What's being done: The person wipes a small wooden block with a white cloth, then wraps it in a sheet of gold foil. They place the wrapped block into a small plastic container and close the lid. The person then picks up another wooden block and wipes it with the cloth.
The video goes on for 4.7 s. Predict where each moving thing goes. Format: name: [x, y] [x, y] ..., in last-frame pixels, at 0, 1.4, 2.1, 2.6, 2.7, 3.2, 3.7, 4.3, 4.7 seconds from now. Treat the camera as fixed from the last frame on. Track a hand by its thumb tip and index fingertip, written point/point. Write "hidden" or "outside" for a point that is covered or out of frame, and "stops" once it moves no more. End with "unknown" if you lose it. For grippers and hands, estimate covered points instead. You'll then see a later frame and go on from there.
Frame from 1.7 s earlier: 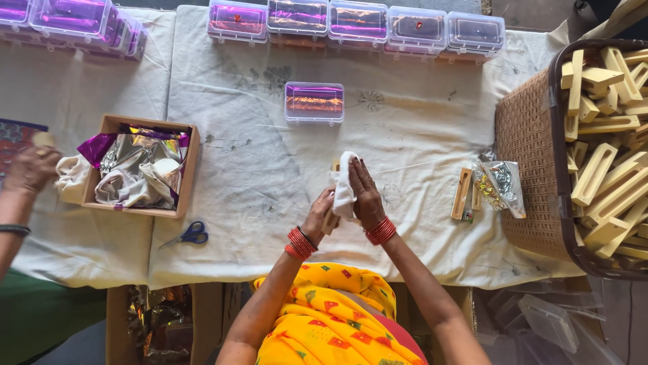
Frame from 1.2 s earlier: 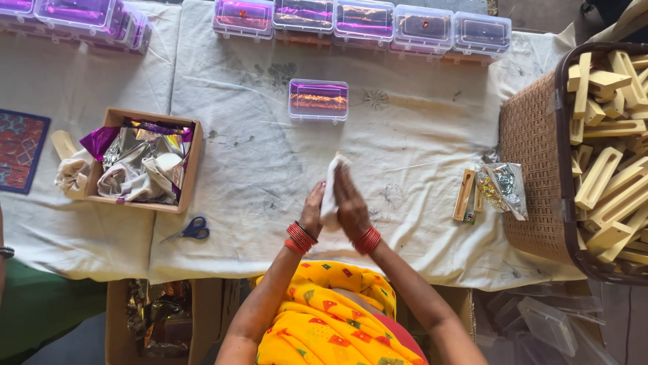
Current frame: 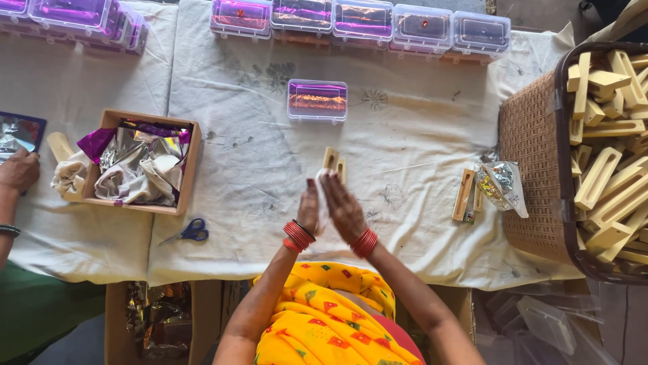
white cloth: [322, 198] [339, 184] [348, 185] [335, 192] [345, 182] [326, 191] [313, 214] [312, 229] [334, 200]
slotted wooden block: [327, 170] [331, 214] [337, 191] [335, 184] [336, 212] [326, 178] [309, 172] [346, 181] [336, 166]
left hand: [306, 182]/[327, 181] [323, 191]/[337, 183] [331, 188]/[338, 184] [327, 190]/[335, 181] [333, 195]/[342, 190] [312, 183]/[327, 179] [305, 175]/[309, 163] [356, 203]/[346, 181] [340, 188]/[337, 169]
right hand: [341, 195]/[325, 179] [352, 180]/[346, 156] [358, 181]/[363, 156] [339, 193]/[343, 172] [347, 182]/[355, 158] [336, 215]/[323, 196] [317, 232]/[317, 205] [365, 178]/[372, 163] [348, 210]/[341, 203]

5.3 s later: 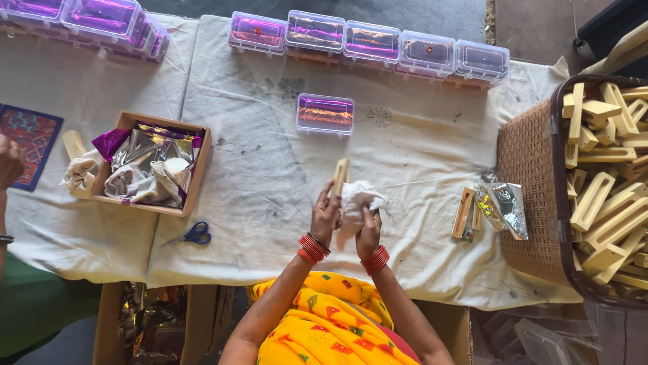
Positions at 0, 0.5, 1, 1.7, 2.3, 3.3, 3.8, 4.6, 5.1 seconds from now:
white cloth: [357, 203] [359, 188] [329, 196] [332, 198] [312, 210] [362, 182] [357, 178] [343, 195] [335, 201]
slotted wooden block: [338, 182] [359, 210] [342, 182] [348, 178] [322, 176] [353, 224] [350, 222] [329, 191] [315, 171]
left hand: [340, 201]/[336, 182] [351, 216]/[353, 200] [338, 204]/[337, 187] [342, 207]/[340, 188] [318, 187]/[323, 173] [347, 199]/[359, 186] [336, 199]/[355, 194] [341, 191]/[348, 178] [314, 190]/[318, 179]
right hand: [362, 209]/[351, 201] [373, 191]/[378, 172] [348, 198]/[353, 182] [343, 210]/[347, 186] [329, 223]/[328, 199] [371, 182]/[382, 158] [370, 179]/[379, 154] [359, 186]/[368, 162] [354, 195]/[354, 176]

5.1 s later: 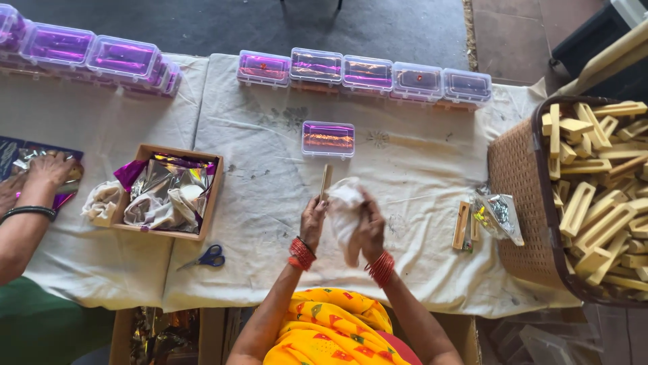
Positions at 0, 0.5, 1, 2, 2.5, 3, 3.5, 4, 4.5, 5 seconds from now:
white cloth: [345, 213] [350, 222] [348, 210] [339, 219] [305, 226] [317, 199] [333, 189] [311, 208] [315, 202] [326, 182]
slotted wooden block: [324, 187] [340, 224] [345, 225] [326, 201] [318, 191] [325, 232] [318, 207] [310, 182] [316, 180] hidden
left hand: [323, 204]/[326, 195] [341, 231]/[345, 224] [342, 231]/[346, 227] [330, 235]/[332, 221] [294, 202]/[319, 202] [301, 205]/[332, 202] [320, 213]/[338, 207] [309, 200]/[314, 191] [312, 198]/[313, 183] [333, 213]/[329, 198]
right hand: [363, 207]/[362, 190] [359, 205]/[353, 200] [359, 197]/[349, 194] [357, 197]/[350, 201] [308, 242]/[303, 231] [322, 204]/[320, 192] [341, 192]/[342, 176] [315, 233]/[320, 207] [323, 212]/[332, 188] [342, 187]/[345, 168]

